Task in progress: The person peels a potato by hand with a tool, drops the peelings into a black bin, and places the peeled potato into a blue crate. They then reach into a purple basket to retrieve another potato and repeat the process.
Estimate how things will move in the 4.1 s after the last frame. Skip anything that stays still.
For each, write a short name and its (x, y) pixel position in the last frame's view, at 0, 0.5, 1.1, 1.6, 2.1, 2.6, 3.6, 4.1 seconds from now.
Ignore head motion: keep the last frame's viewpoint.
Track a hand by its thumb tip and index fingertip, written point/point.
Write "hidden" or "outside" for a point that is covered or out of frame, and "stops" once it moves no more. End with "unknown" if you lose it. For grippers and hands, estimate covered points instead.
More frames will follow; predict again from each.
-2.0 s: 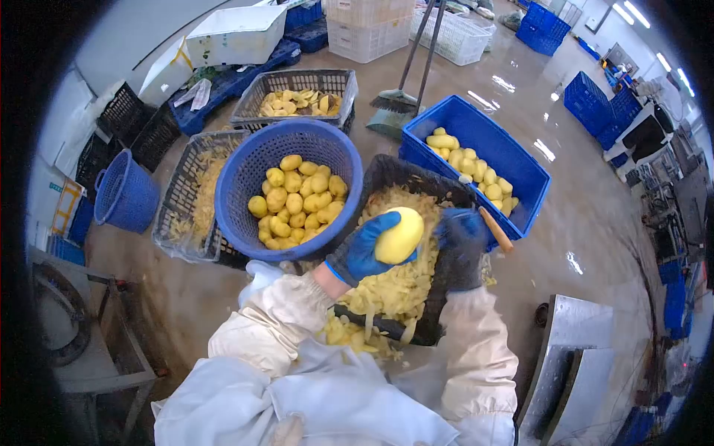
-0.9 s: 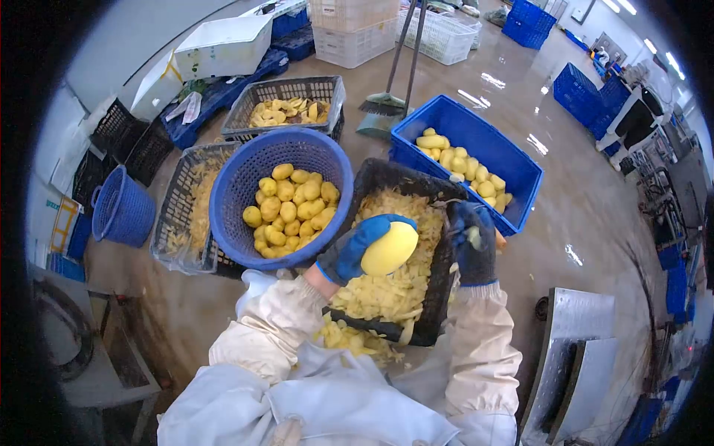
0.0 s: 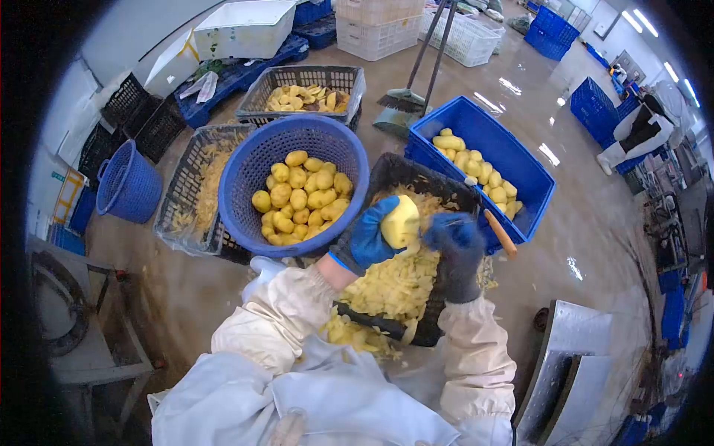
oval yellow potato: (400, 222) (394, 216) (378, 221) (403, 242) hidden hidden hidden hidden
long yellow potato: hidden hidden hidden hidden hidden hidden (396, 245) (395, 215)
metal vegetable peeler: (415, 232) (392, 231) (447, 222) (434, 227) (464, 213) (430, 219) (458, 206) (398, 227)
left hand: (392, 200)/(409, 203) (387, 197)/(398, 199) (381, 208)/(379, 199) (399, 219)/(411, 222) (341, 146)/(345, 141) (330, 180)/(325, 166) (388, 214)/(418, 228) (389, 192)/(412, 200)
right hand: (433, 229)/(436, 226) (431, 224)/(434, 223) (459, 219)/(459, 222) (434, 227)/(436, 229) (471, 212)/(471, 208) (441, 208)/(438, 212) (452, 206)/(451, 205) (414, 218)/(413, 220)

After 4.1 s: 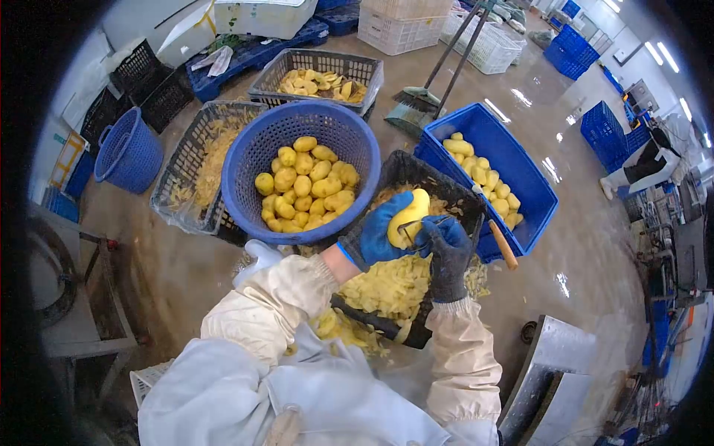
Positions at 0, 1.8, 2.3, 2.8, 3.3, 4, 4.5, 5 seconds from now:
long yellow potato: (408, 217) (417, 241) (407, 224) (418, 254) (422, 252) (442, 218) (443, 248) (440, 250)
metal vegetable peeler: (412, 230) (466, 217) (404, 240) (461, 214) (471, 211) (507, 230) (536, 272) (527, 263)
left hand: (405, 193)/(427, 204) (420, 218)/(438, 226) (402, 203)/(422, 213) (418, 226)/(434, 240) (423, 231)/(438, 234) (399, 220)/(409, 227) (438, 252)/(437, 244) (442, 260)/(435, 238)
right hand: (429, 223)/(427, 224) (471, 225)/(470, 220) (429, 243)/(431, 237) (457, 225)/(459, 223) (472, 219)/(469, 221) (507, 233)/(509, 230) (542, 271)/(548, 259) (545, 263)/(537, 263)

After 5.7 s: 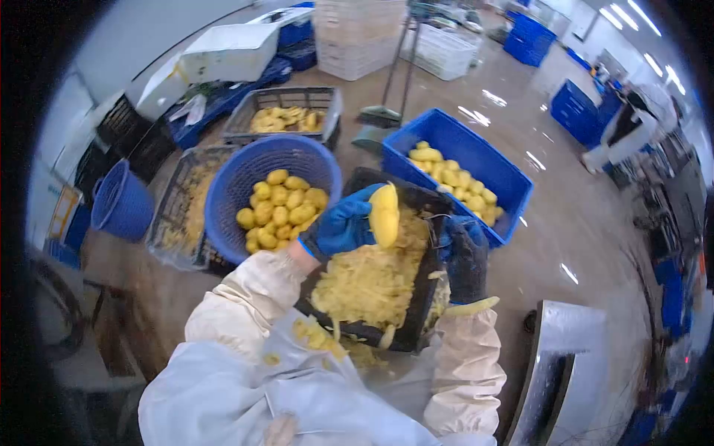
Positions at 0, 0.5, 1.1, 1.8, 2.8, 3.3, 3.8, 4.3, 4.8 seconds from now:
long yellow potato: (384, 215) (333, 211) (316, 211) (330, 219) (350, 241) (353, 239) (346, 231) (349, 232) (355, 241)
metal vegetable peeler: (436, 227) (332, 234) (372, 194) (341, 228) (403, 202) (407, 199) (362, 227) (341, 246) (361, 234)
left hand: (372, 202)/(393, 192) (331, 194)/(348, 206) (309, 187)/(325, 193) (341, 209)/(345, 197) (349, 211)/(369, 221) (349, 212)/(375, 224) (354, 222)/(371, 223) (346, 217)/(375, 220) (361, 222)/(373, 224)
right hand: (452, 222)/(449, 227) (332, 238)/(335, 234) (375, 203)/(380, 200) (360, 224)/(361, 223) (406, 206)/(408, 206) (406, 207)/(409, 206) (376, 228)/(380, 224) (372, 230)/(373, 227) (381, 230)/(384, 227)

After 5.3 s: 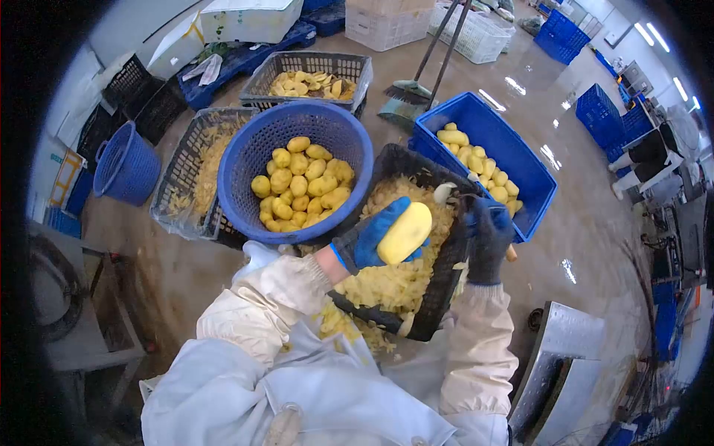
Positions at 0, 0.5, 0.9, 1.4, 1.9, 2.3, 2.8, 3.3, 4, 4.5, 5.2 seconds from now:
long yellow potato: (404, 233) (405, 238) (388, 216) (375, 197) (373, 182) (375, 182) (390, 211) (381, 198) (382, 199) (389, 210) (397, 230)
metal vegetable peeler: (462, 198) (491, 213) hidden hidden hidden hidden hidden hidden hidden hidden hidden
knife with wooden handle: (510, 252) (510, 252) (510, 252) (509, 200) (390, 222) (387, 232) (438, 207) (430, 213) (404, 232) (438, 208) (431, 219)
left hand: (401, 201)/(423, 218) (401, 201)/(427, 224) (380, 184)/(408, 200) (361, 167)/(392, 177) (354, 153)/(381, 155) (356, 156)/(382, 157) (380, 178)/(404, 181) (384, 184)/(396, 171) (377, 181)/(395, 177) (380, 181)/(401, 190) (406, 209)/(420, 211)
right hand: (466, 208)/(466, 210) (498, 211)/(508, 201) (528, 223)/(535, 221) (502, 230)/(506, 230) (411, 247)/(420, 228) (409, 257)/(418, 238) (443, 234)/(451, 222) (433, 241)/(442, 228) (418, 253)/(425, 239) (438, 225)/(442, 227) (436, 233)/(450, 232)

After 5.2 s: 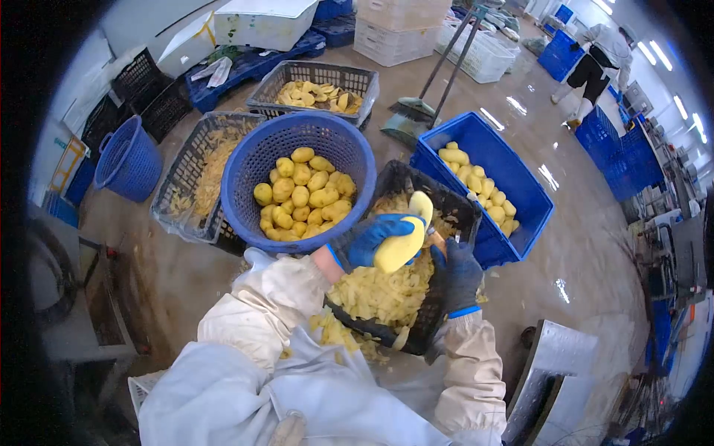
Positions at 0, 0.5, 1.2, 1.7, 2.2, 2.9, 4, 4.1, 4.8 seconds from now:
long yellow potato: (399, 245) (357, 118) (374, 193) (380, 202) (378, 204) (387, 218) (396, 249) (388, 242) (347, 209)
metal vegetable peeler: hidden hidden (414, 239) (428, 239) (420, 243) hidden hidden hidden (455, 231)
knife with wooden handle: (434, 236) (449, 223) (387, 241) (402, 241) (392, 247) (432, 213) (456, 222) (458, 220) (483, 213)
left hand: (409, 226)/(422, 228) (355, 100)/(367, 105) (365, 174)/(385, 177) (372, 184)/(391, 180) (375, 190)/(391, 186) (384, 201)/(398, 194) (403, 223)/(420, 231) (395, 213)/(410, 219) (332, 174)/(378, 187)
right hand: (436, 250)/(449, 250) (455, 246)/(467, 247) (404, 265)/(414, 249) (419, 260)/(429, 247) (408, 268)/(416, 254) (434, 237)/(444, 232) (441, 232)/(444, 231) (443, 232)/(446, 232) (465, 234)/(465, 234)

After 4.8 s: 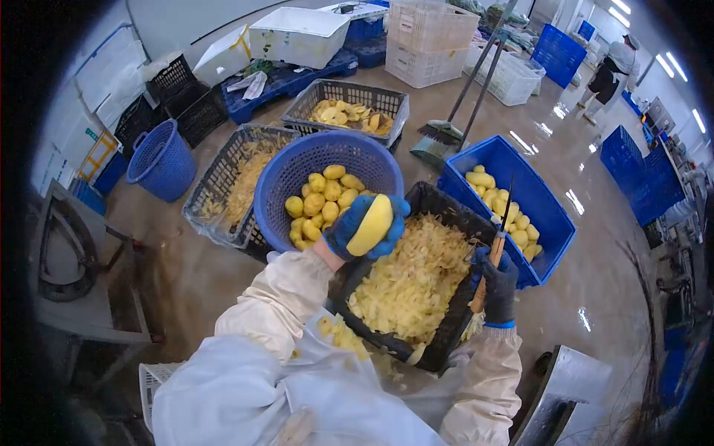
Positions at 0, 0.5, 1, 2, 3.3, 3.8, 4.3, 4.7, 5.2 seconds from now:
long yellow potato: (371, 224) (385, 227) (430, 230) (426, 228) (416, 224) (404, 179) (412, 207) (538, 189) hidden
metal vegetable peeler: (473, 251) (477, 265) hidden hidden hidden hidden hidden hidden hidden
knife with wooden handle: (500, 234) (502, 240) (445, 258) (443, 251) (460, 239) (477, 246) (539, 246) (563, 256) (511, 258)
left hand: (360, 191)/(401, 206) (383, 198)/(418, 216) (426, 229)/(448, 220) (424, 244)/(434, 215) (406, 205)/(431, 216) (396, 154)/(414, 159) (414, 202)/(422, 201) (503, 177)/(512, 178) (381, 192)/(390, 193)
right hand: (482, 254)/(482, 254) (486, 258)/(486, 262) (446, 279)/(458, 276) (444, 270)/(460, 274) (459, 254)/(468, 263) (476, 263)/(490, 268) (534, 263)/(540, 273) (547, 270)/(560, 266) (510, 256)/(514, 268)

